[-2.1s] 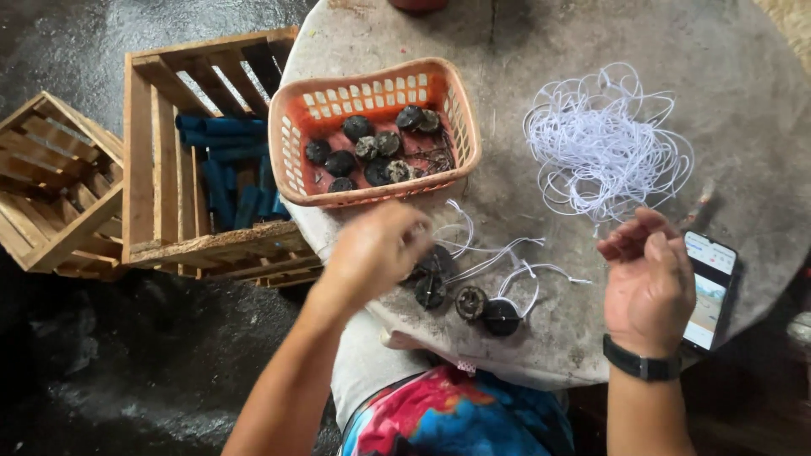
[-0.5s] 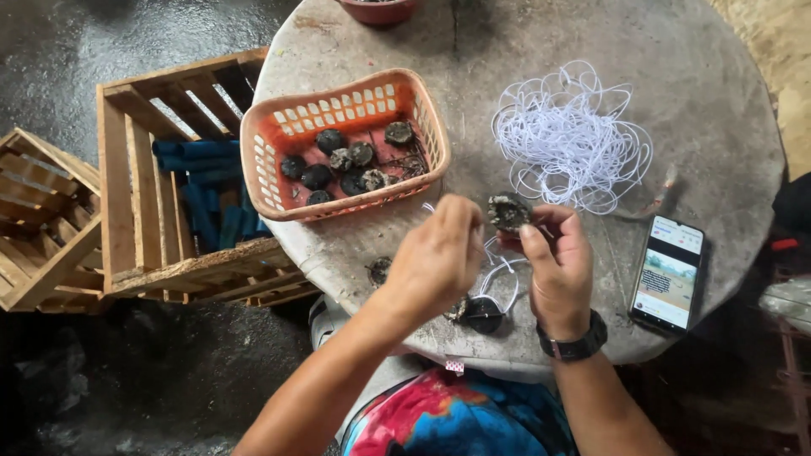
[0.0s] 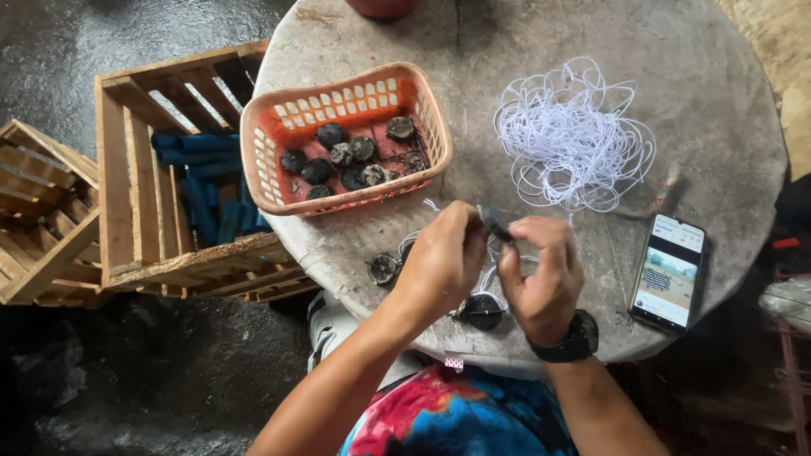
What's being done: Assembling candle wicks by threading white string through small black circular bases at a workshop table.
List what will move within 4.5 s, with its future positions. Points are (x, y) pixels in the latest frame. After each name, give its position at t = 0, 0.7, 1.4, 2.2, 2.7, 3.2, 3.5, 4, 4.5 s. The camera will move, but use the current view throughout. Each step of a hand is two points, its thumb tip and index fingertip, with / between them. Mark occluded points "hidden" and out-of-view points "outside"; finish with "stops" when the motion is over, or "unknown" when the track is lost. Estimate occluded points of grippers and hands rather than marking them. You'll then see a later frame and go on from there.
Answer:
black round base: (494, 224) (477, 233) (405, 250) (488, 239) (506, 235) (490, 237) (468, 237) (454, 241) (504, 248)
white string loop: hidden hidden hidden (662, 135) (521, 239) (509, 244) (498, 249) (517, 246) (528, 238)
left hand: (483, 233)/(476, 229) (468, 242)/(469, 236) (404, 261)/(405, 261) (471, 256)/(478, 247) (492, 244)/(496, 244) (482, 249)/(488, 257) (455, 249)/(464, 258) (447, 250)/(453, 255) (491, 265)/(509, 258)
right hand: (511, 239)/(514, 231) (501, 259)/(511, 241) (642, 131)/(642, 132) (698, 143)/(681, 157) (505, 277)/(526, 247) (523, 263)/(518, 237) (509, 299)/(530, 235) (567, 274)/(570, 240) (498, 267)/(517, 236)

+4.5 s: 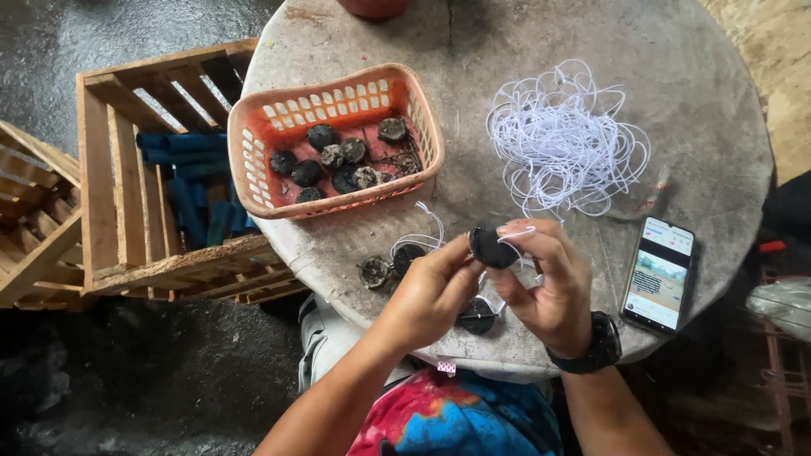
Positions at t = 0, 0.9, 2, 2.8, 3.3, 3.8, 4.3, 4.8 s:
black round base: (493, 246) (584, 266) (547, 261) (515, 232) (508, 228) (498, 233) (477, 302) (425, 280)
white string loop: (517, 236) (598, 250) (549, 317) (523, 255) (514, 256) (507, 256) (513, 284) (466, 250)
left hand: (481, 263)/(498, 256) (380, 153)/(368, 147) (358, 120)/(356, 124) (493, 224)/(496, 215) (486, 228)/(476, 230) (482, 241)/(472, 229) (459, 294)/(465, 292) (414, 270)/(401, 255)
right hand: (487, 265)/(506, 234) (596, 281)/(601, 270) (566, 271)/(553, 257) (524, 242)/(525, 213) (522, 242)/(524, 211) (515, 243)/(510, 211) (535, 279)/(526, 214) (529, 240)/(527, 220)

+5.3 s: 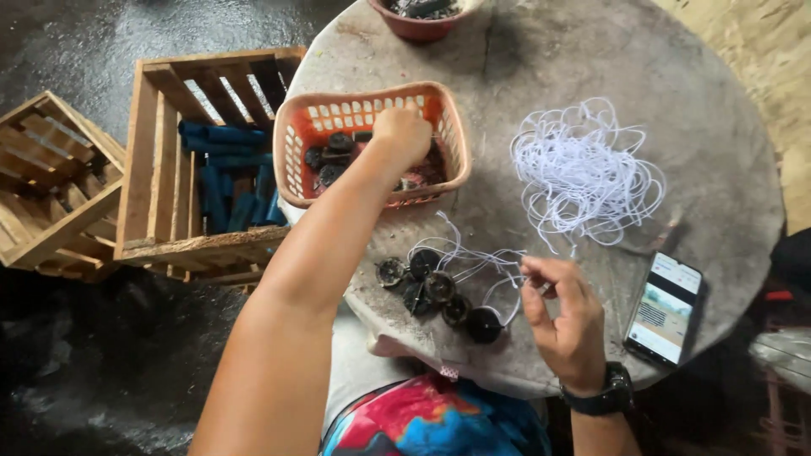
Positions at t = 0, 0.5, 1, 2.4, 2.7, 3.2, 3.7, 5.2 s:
black round base: (448, 156) (486, 180) (512, 250) (518, 256) (511, 264) (504, 271) (421, 267) (408, 283)
white string loop: hidden hidden hidden hidden hidden hidden (673, 261) (699, 95)
left hand: (422, 135)/(422, 131) (478, 196)/(482, 176) (504, 269)/(513, 247) (501, 276)/(489, 281) (506, 282)/(492, 282) (491, 282)/(485, 290) (418, 277)/(418, 289) (405, 291)/(405, 299)
right hand: (527, 289)/(527, 263) (534, 251)/(533, 231) (531, 256)/(523, 243) (525, 269)/(541, 262) (507, 273)/(520, 279) (512, 280)/(520, 284) (665, 234)/(669, 229) (783, 10)/(781, 24)

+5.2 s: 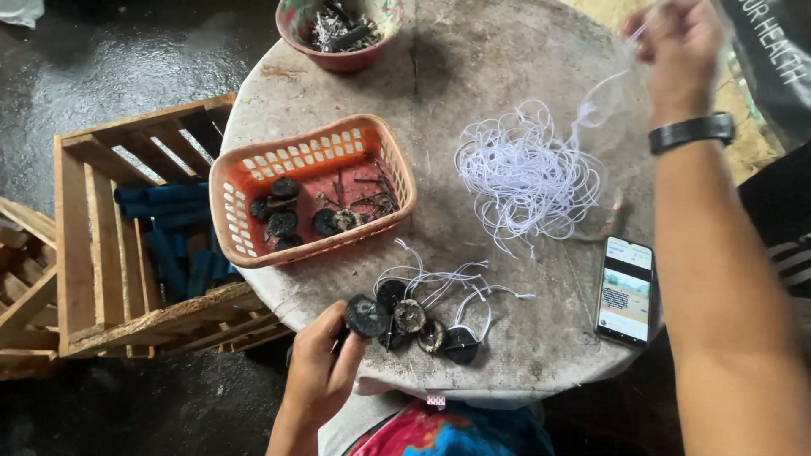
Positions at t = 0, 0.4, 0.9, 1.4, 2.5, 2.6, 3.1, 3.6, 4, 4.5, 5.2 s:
black round base: (367, 315) (441, 266) (498, 235) (459, 268) (471, 261) (463, 271) (542, 281) (552, 285) (527, 280) (503, 251) (488, 248)
white string loop: (606, 82) (610, 85) (521, 180) (505, 220) (494, 294) (486, 304) (570, 322) (580, 326) (555, 319) (544, 262) (530, 266)
left hand: (365, 324)/(368, 332) (427, 286)/(430, 290) (479, 249)/(476, 263) (444, 277)/(445, 291) (452, 293)/(469, 286) (456, 309)/(460, 308) (329, 178)/(334, 184) (326, 182)/(327, 178) (330, 184)/(333, 182) (406, 218)/(408, 208) (467, 264)/(468, 263)
right hand: outside/(660, 10) outside/(714, 18) (538, 146)/(535, 142) (567, 129)/(563, 119) (469, 264)/(471, 253) (457, 273)/(461, 261) (544, 284)/(550, 279) (566, 291)/(562, 281) (534, 291)/(536, 280) (514, 256)/(515, 241) (499, 258)/(504, 241)

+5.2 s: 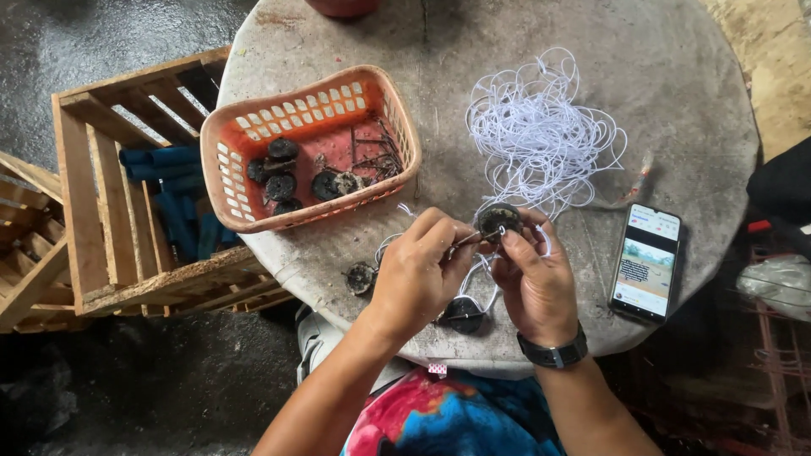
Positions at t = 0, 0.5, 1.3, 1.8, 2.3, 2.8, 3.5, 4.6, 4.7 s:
black round base: (498, 222) (499, 230) (492, 230) (488, 233) (433, 320) (374, 275) (381, 270) stops
mottled black round base: (345, 184) (345, 184) (345, 184) (345, 184) (345, 184) (345, 184) (345, 184) (476, 212) (477, 211)
white string loop: (544, 241) (531, 255) (537, 253) (532, 254) (495, 274) (400, 240) (403, 234) stops
left hand: (472, 241)/(473, 240) (471, 240)/(473, 234) (478, 238)/(456, 228) (476, 243)/(464, 246) (416, 318)/(421, 315) (368, 279)/(349, 274) (332, 193)/(327, 180) (440, 232)/(435, 231) (443, 233)/(435, 231)
right hand: (508, 234)/(515, 215) (499, 244)/(500, 217) (500, 244)/(496, 215) (504, 239)/(487, 215) (553, 195)/(512, 177) (598, 201)/(571, 176) (649, 252)/(636, 222) (482, 226)/(488, 204) (482, 226)/(491, 204)

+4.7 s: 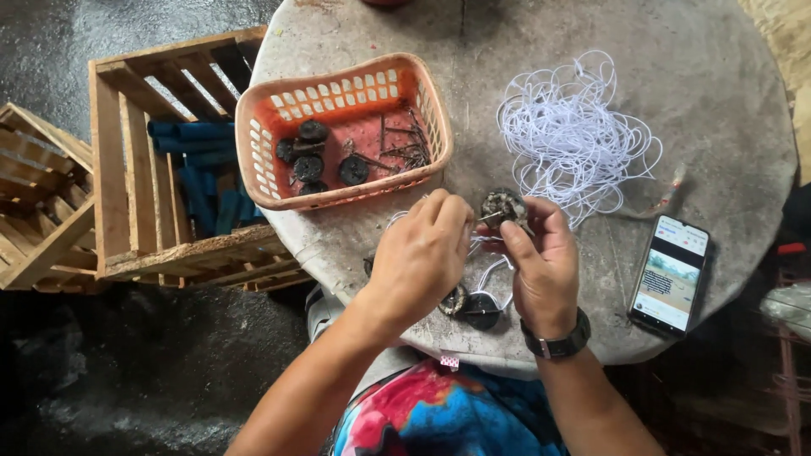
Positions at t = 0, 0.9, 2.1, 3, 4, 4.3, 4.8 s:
mottled black round base: (503, 209) (488, 223) (371, 241) (451, 232) (450, 295) (415, 274) (452, 273)
white string loop: hidden hidden hidden (593, 219) (499, 276) (504, 261) (522, 284)
left hand: (468, 227)/(461, 225) (478, 234)/(476, 228) (365, 251)/(369, 249) (432, 242)/(450, 223) (433, 299)/(446, 301) (405, 287)/(406, 291) (443, 281)/(458, 289)
right hand: (508, 225)/(518, 203) (486, 235)/(502, 224) (721, 138)/(707, 142) (629, 195)/(609, 201) (528, 274)/(522, 242) (604, 258)/(580, 256) (582, 291)/(569, 278)

